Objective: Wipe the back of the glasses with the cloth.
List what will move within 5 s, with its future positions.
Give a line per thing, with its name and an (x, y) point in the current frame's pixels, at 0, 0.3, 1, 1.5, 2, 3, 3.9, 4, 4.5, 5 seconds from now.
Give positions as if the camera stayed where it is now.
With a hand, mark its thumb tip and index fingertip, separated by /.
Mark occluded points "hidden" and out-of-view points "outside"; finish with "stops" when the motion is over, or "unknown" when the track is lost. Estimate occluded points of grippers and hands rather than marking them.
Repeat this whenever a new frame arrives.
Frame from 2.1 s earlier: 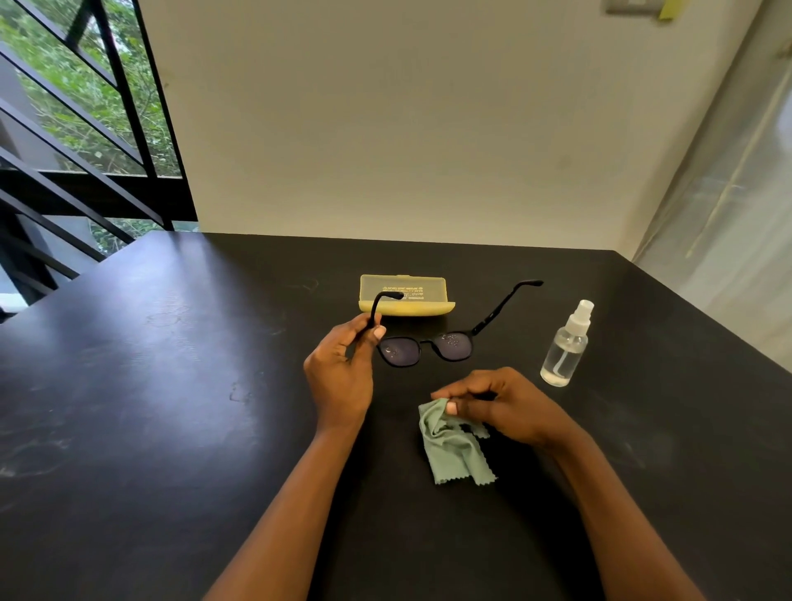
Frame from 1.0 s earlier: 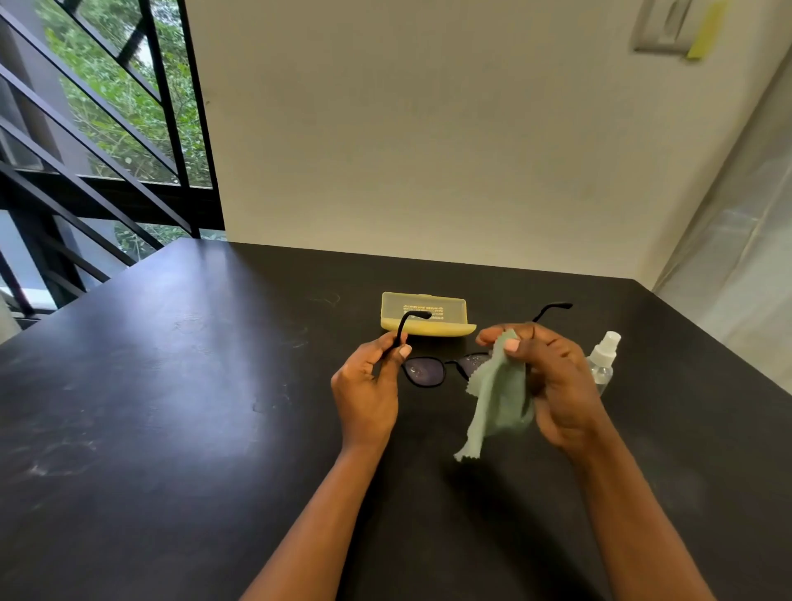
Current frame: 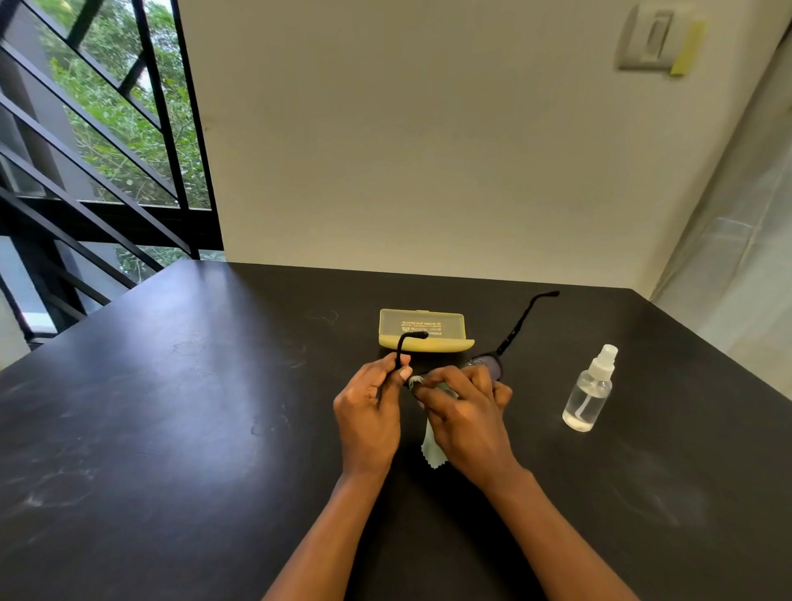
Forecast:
black-framed glasses: (458, 372) (455, 374) (456, 374) (454, 373) (451, 372) (453, 374) (450, 373) (450, 373) (449, 372) (437, 371)
light green cleaning cloth: (433, 441) (432, 438) (432, 435) (430, 432) (433, 431) (432, 435) (432, 434) (432, 434) (434, 430) (467, 424)
left hand: (403, 371)/(399, 347) (401, 369)/(398, 346) (401, 371)/(399, 348) (400, 370)/(400, 349) (399, 369)/(399, 347) (400, 370)/(400, 348) (398, 369)/(398, 346) (398, 369)/(399, 346) (398, 369)/(395, 345) (389, 363)/(384, 342)
right hand: (426, 413)/(418, 394) (430, 408)/(438, 394) (434, 403)/(426, 399) (433, 406)/(436, 378) (431, 405)/(413, 390) (423, 409)/(412, 392) (424, 403)/(428, 372) (423, 402)/(421, 374) (429, 412)/(427, 398) (471, 375)/(474, 362)

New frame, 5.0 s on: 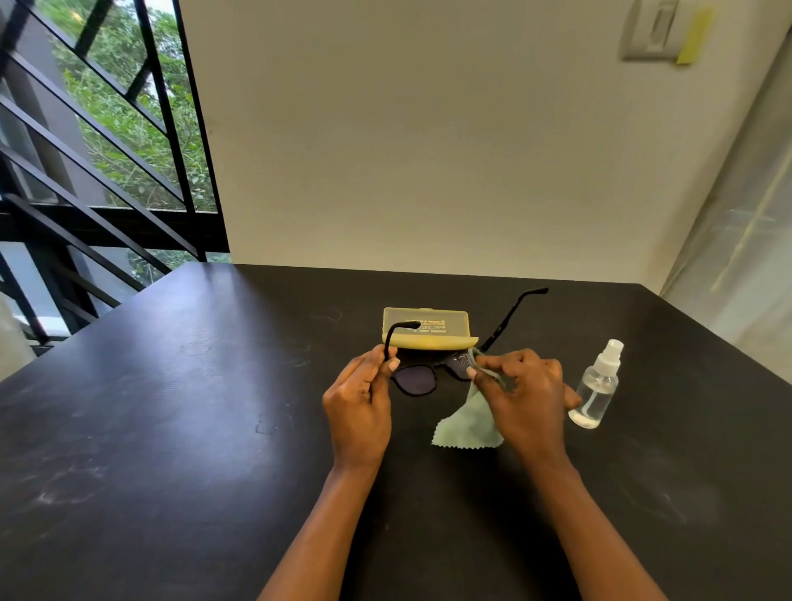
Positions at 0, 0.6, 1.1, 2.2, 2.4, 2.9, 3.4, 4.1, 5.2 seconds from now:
light green cleaning cloth: (470, 421) (480, 387) (472, 390) (480, 411) (478, 404) (481, 416) (477, 401) (480, 402) (480, 408)
right hand: (474, 372)/(477, 359) (459, 398)/(468, 350) (474, 398)/(467, 373) (480, 396)/(488, 371) (470, 390)/(468, 361) (480, 392)/(491, 380) (467, 389)/(460, 363) (471, 389)/(472, 355) (471, 387)/(461, 362)

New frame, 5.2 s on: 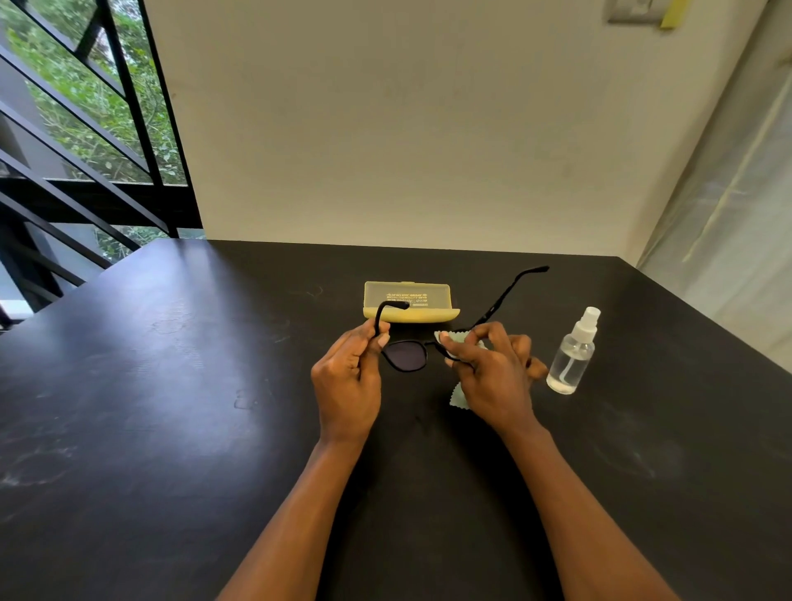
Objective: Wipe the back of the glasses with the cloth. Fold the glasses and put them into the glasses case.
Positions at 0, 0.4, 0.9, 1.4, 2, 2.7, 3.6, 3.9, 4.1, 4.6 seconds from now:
black-framed glasses: (431, 347) (422, 344) (413, 345) (413, 345) (427, 361) (422, 363) (435, 364) (430, 366) (431, 365) (431, 357)
light green cleaning cloth: (460, 378) (465, 389) (471, 379) (435, 444) stops
left hand: (380, 335)/(375, 311) (373, 332)/(369, 310) (362, 330)/(352, 311) (357, 331)/(345, 309) (368, 341)/(359, 318) (365, 347)/(372, 320) (383, 359)/(383, 349) (378, 357)/(377, 346) (378, 355)/(378, 344) (382, 348)/(381, 341)
right hand: (452, 358)/(442, 334) (459, 361)/(461, 349) (463, 338)/(455, 345) (471, 337)/(478, 342) (479, 340)/(481, 323) (476, 345)/(474, 330) (492, 343)/(489, 317) (486, 350)/(475, 325) (482, 356)/(471, 337) (474, 343)/(473, 317)

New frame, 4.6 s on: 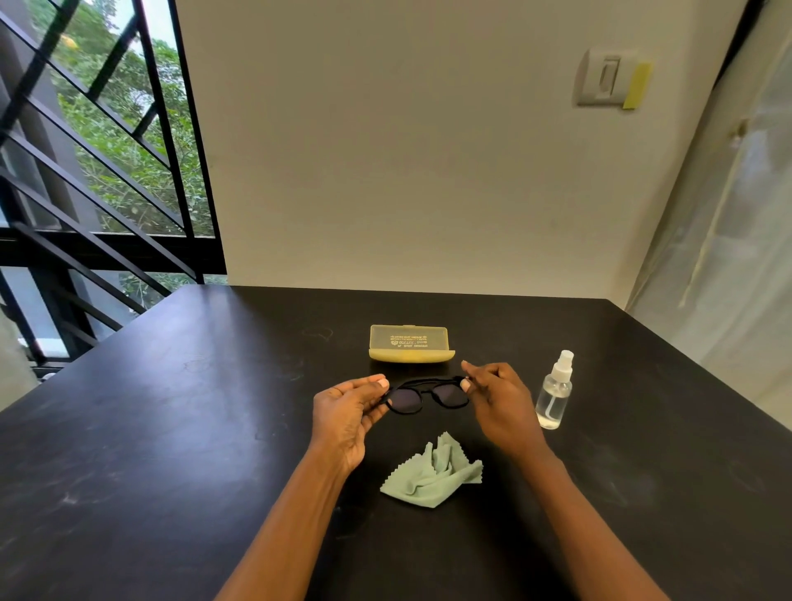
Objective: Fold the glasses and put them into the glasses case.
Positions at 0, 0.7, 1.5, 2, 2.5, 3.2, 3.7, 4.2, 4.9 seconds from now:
black-framed glasses: (427, 394) (409, 388) (422, 365) (424, 380) (417, 385) (412, 347) (413, 334) (411, 341) (414, 352)
left hand: (384, 385)/(384, 379) (402, 370)/(404, 365) (376, 386)/(381, 377) (376, 392)/(376, 380) (369, 389)/(369, 378) (370, 346)/(371, 341) (375, 330)/(371, 319) (376, 340)/(371, 330) (379, 349)/(374, 341)
right hand: (465, 381)/(464, 358) (401, 398)/(399, 359) (460, 368)/(454, 344) (463, 382)/(456, 365) (457, 375)/(451, 368) (449, 341)/(446, 339) (448, 329)/(446, 326) (447, 333)/(447, 327) (448, 345)/(448, 339)

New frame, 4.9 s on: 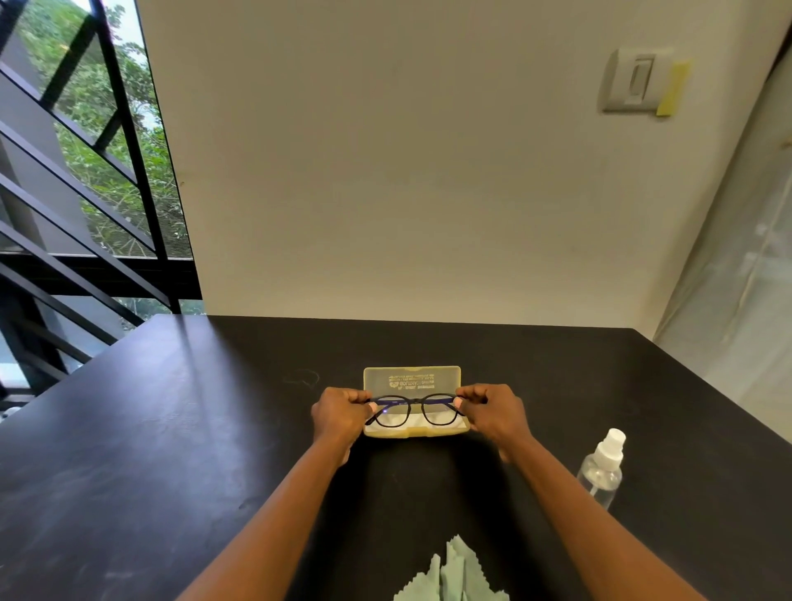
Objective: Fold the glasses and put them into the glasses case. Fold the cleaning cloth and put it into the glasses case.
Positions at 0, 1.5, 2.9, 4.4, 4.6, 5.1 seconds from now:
light green cleaning cloth: (453, 576) (453, 576) (453, 576) (437, 591) (438, 591) (428, 513)
left hand: (373, 405)/(367, 394) (370, 412)/(372, 403) (368, 410)/(373, 405) (440, 573)/(440, 558) (433, 564)/(432, 560) (382, 477)/(380, 470)
right hand: (457, 401)/(456, 391) (457, 409)/(454, 406) (463, 406)/(457, 405) (455, 550)/(452, 542) (459, 546)/(457, 543) (473, 471)/(473, 472)

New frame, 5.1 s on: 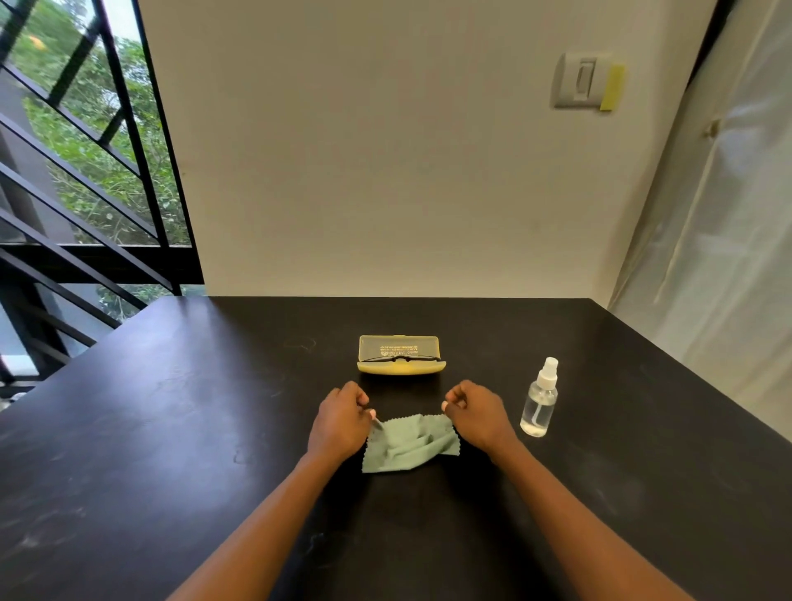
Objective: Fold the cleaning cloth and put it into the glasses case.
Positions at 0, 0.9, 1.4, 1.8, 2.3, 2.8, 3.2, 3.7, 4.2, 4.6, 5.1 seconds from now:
light green cleaning cloth: (411, 442) (404, 444) (403, 446) (414, 445) (416, 440) (409, 421) (408, 406) (404, 354) (411, 431) (414, 442) (413, 444)
left hand: (372, 409)/(370, 403) (383, 432)/(382, 431) (390, 424)/(392, 422) (378, 413)/(380, 413) (386, 401)/(391, 391) (374, 385)/(389, 374) (367, 375)/(370, 375) (365, 324)/(364, 318) (375, 459)/(382, 440) (372, 482)/(375, 466) (373, 472)/(376, 466)
right hand: (445, 401)/(445, 402) (428, 428)/(419, 423) (419, 440)/(406, 426) (425, 424)/(418, 415) (408, 433)/(404, 430) (443, 408)/(433, 402) (446, 371)/(443, 372) (445, 325)/(438, 320) (455, 451)/(438, 434) (463, 474)/(461, 463) (463, 462)/(457, 457)

